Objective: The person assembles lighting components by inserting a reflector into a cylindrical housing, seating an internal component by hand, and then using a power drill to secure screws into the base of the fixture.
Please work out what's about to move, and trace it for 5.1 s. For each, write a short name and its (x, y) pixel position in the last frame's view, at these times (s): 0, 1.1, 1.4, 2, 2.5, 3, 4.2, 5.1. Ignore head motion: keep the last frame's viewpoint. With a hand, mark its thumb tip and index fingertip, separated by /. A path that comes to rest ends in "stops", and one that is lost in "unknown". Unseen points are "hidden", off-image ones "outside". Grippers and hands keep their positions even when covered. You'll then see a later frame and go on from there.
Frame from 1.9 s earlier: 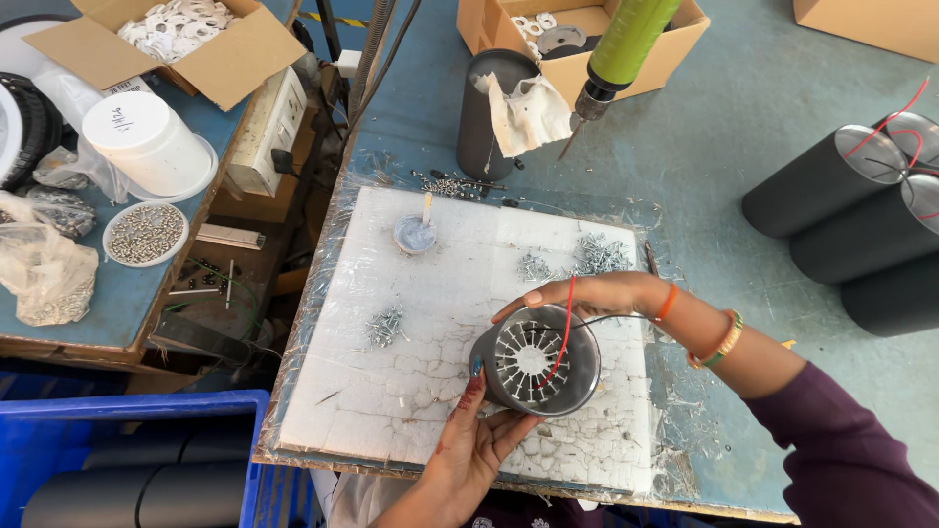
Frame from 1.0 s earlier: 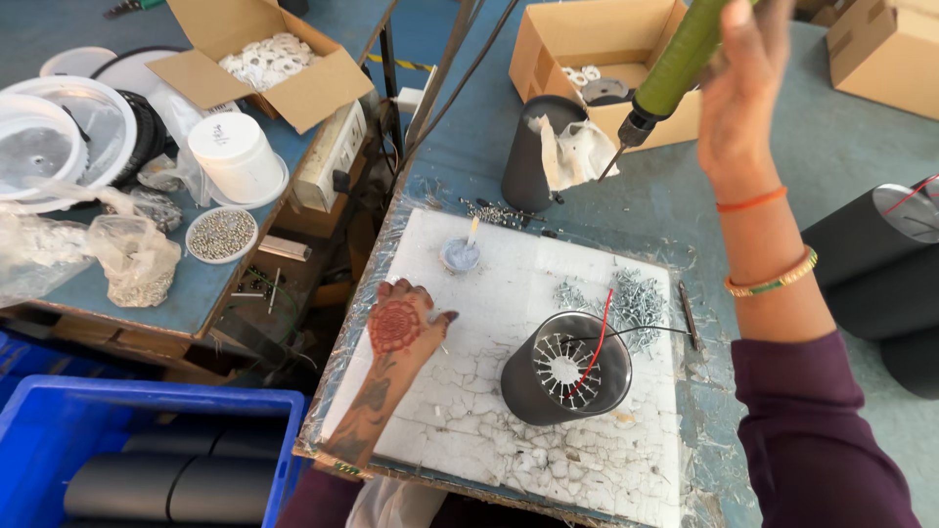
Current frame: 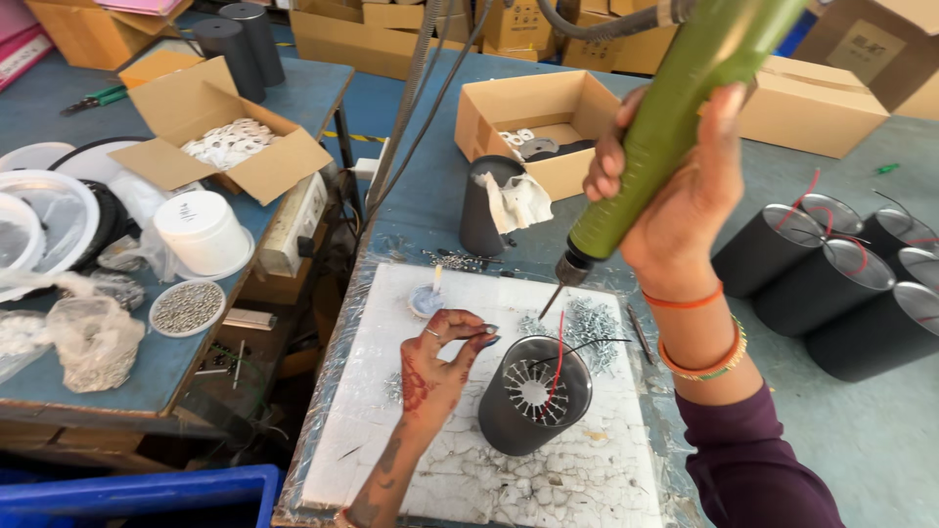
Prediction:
green electric screwdriver: (672, 125) (706, 164) (785, 249) (717, 269) (672, 324) (627, 302) (694, 365) (720, 367)
small silver screw: (494, 334) (517, 333) (595, 348) (564, 355) (555, 360) (535, 334) hidden hidden
left hand: (485, 337)/(476, 323) (526, 369)/(486, 321) (561, 375)/(530, 304) (536, 350)/(554, 301) (530, 355)/(546, 303) (526, 362)/(545, 306) (533, 349)/(545, 307) (536, 352)/(549, 312)
right hand: (749, 105)/(632, 141) (801, 150)/(703, 175) (892, 157)/(875, 194) (782, 244)/(730, 235) (744, 300)/(730, 296) (687, 270)/(666, 275) (778, 399)/(662, 356) (770, 417)/(645, 357)

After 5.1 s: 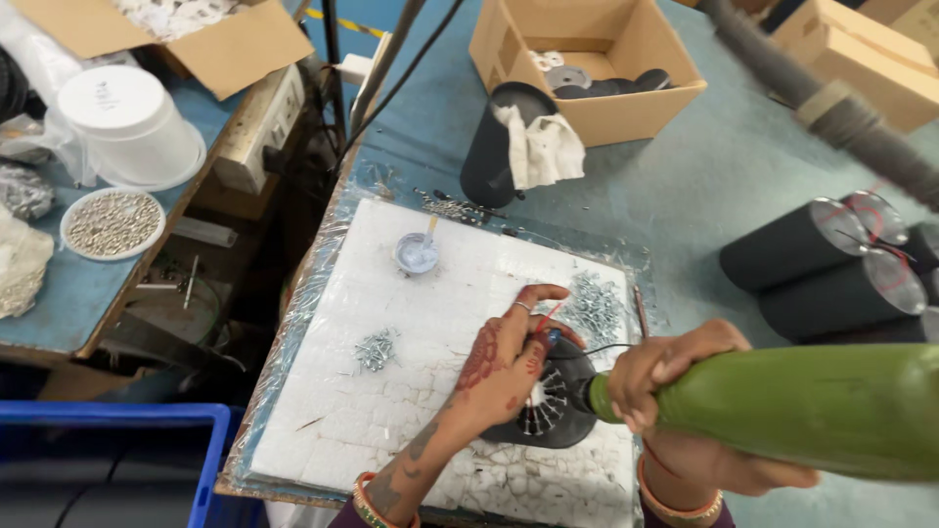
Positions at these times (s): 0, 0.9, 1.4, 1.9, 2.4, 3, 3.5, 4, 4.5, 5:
green electric screwdriver: (770, 403) (895, 365) (874, 366) (841, 365) (802, 359) (787, 351) (789, 360) (777, 357) (788, 357) (819, 345)
left hand: (542, 336)/(563, 291) (545, 458)/(466, 330) (514, 453)/(469, 317) (513, 445)/(480, 322) (517, 442)/(480, 344) (505, 438)/(466, 334) (510, 443)/(473, 343) (511, 442)/(491, 349) (410, 358)/(418, 328) (399, 320)/(406, 329)
right hand: (828, 479)/(675, 370) outside/(895, 349) outside/(886, 349) outside/(857, 344) (882, 350)/(825, 335) (843, 337)/(810, 317) (900, 376)/(810, 336) (887, 387)/(802, 337) (864, 318)/(819, 326) outside/(830, 330)

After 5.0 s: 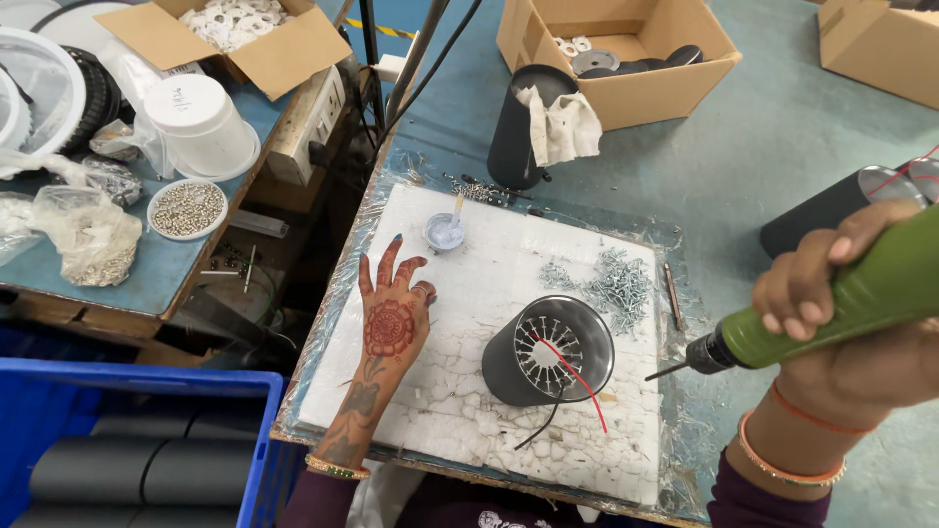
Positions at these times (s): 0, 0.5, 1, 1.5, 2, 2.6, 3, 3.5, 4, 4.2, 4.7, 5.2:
green electric screwdriver: (836, 301) (840, 201) (798, 139) (807, 140) (810, 141) (822, 161) (869, 218) (828, 272) (745, 294) (738, 294) (726, 294) (734, 322)
small silver screw: hidden (505, 302) (503, 314) (508, 319) (512, 322) (524, 326) (576, 339) (583, 330) (572, 318) (567, 324) hidden hidden
left hand: (427, 296)/(434, 304) (489, 314)/(495, 296) (489, 318)/(502, 305) (494, 317)/(509, 307) (496, 322)/(515, 316) (502, 339)/(520, 316) (584, 443)/(544, 290) (576, 421)/(553, 298) stops
right hand: outside/(850, 286) outside/(897, 163) outside/(747, 168) outside/(749, 168) outside/(756, 167) outside/(785, 177) outside/(869, 195) outside/(824, 239) (847, 286)/(828, 299) (833, 305)/(826, 332) (832, 319)/(754, 269) (844, 375)/(717, 315)

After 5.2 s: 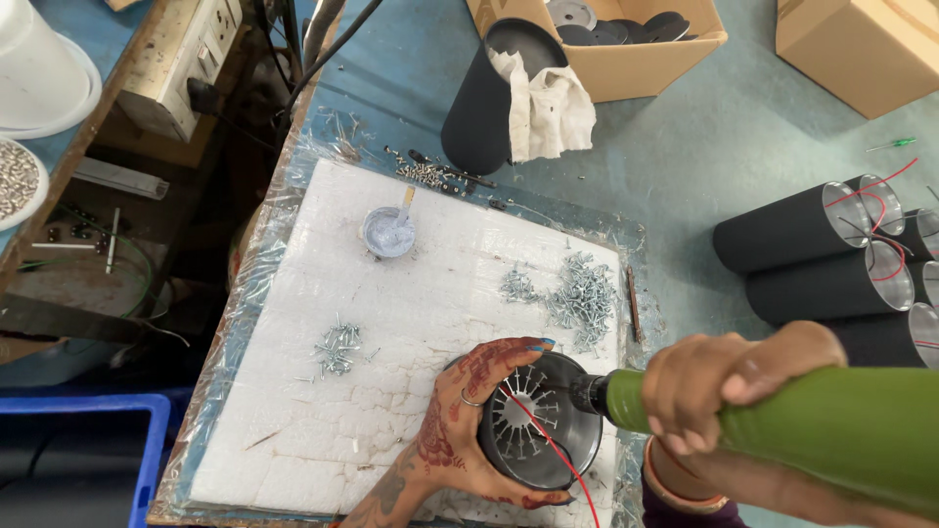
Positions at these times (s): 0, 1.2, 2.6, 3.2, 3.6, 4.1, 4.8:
black cylindrical lamp housing with reflector and wires: (534, 421) (544, 450) (487, 383) (503, 407) (568, 473) (888, 388) (877, 353)
green electric screwdriver: (778, 418) outside outside stops
left hand: (557, 494)/(536, 354) (565, 485)/(488, 344) (371, 356)/(415, 320) (386, 368)/(431, 328) (416, 406)/(419, 359) (551, 438)/(558, 397) (473, 397)/(478, 389)
right hand: (922, 514)/(746, 395) outside (500, 471)/(523, 461) (501, 493)/(531, 479) outside/(714, 507) (773, 371)/(884, 380) (764, 373)/(843, 376)

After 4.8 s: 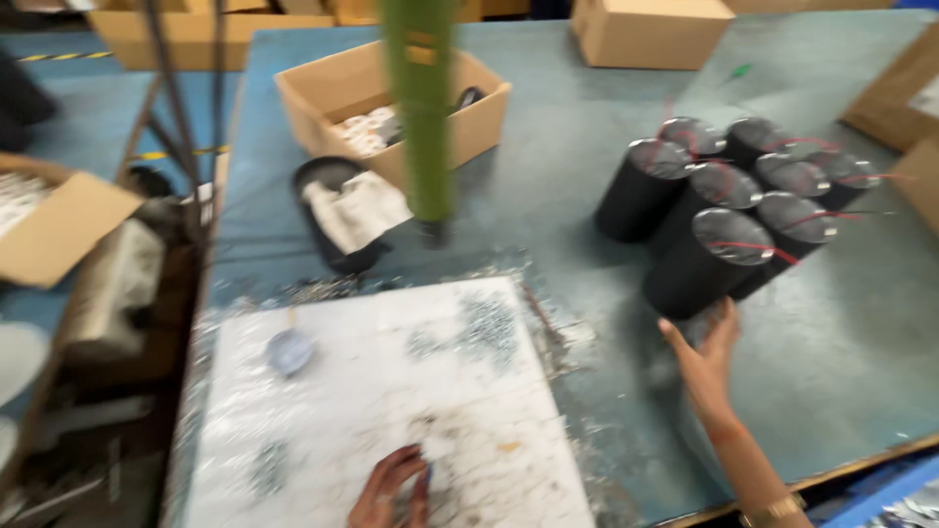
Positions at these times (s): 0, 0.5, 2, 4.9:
black cylindrical lamp housing with reflector and wires: (706, 264) (669, 308) stops
left hand: (419, 469)/(417, 459) (415, 504)/(414, 495) outside/(380, 524) outside
right hand: (659, 322)/(725, 292) (602, 458)/(623, 424) (593, 472)/(600, 457) unknown

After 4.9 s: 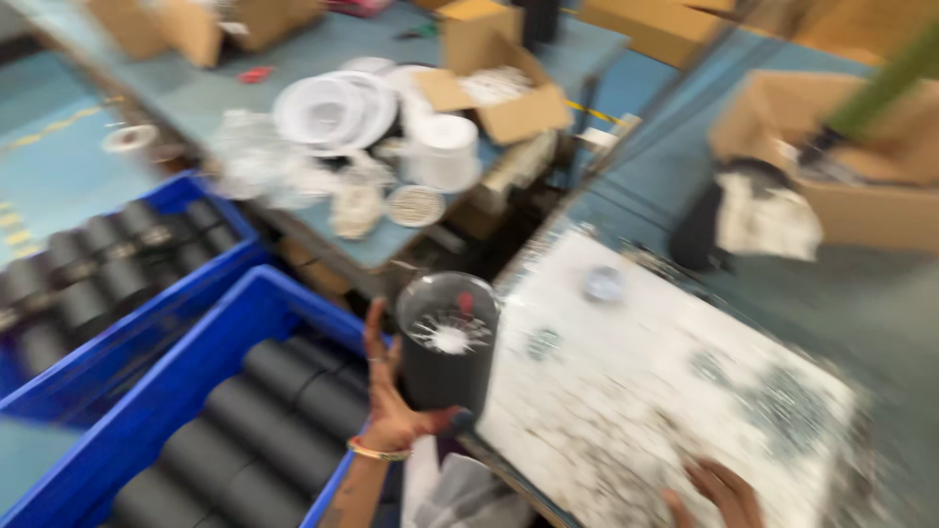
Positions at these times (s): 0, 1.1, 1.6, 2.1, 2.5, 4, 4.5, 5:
black cylindrical lamp housing with bare LED and wires: (446, 348) (625, 476) (655, 472) (636, 441) (649, 415) hidden hidden (604, 372)
left hand: (458, 417)/(373, 307) (603, 509)/(601, 404) (605, 519)/(576, 391) (673, 517)/(601, 379) (651, 476)/(618, 354) unknown

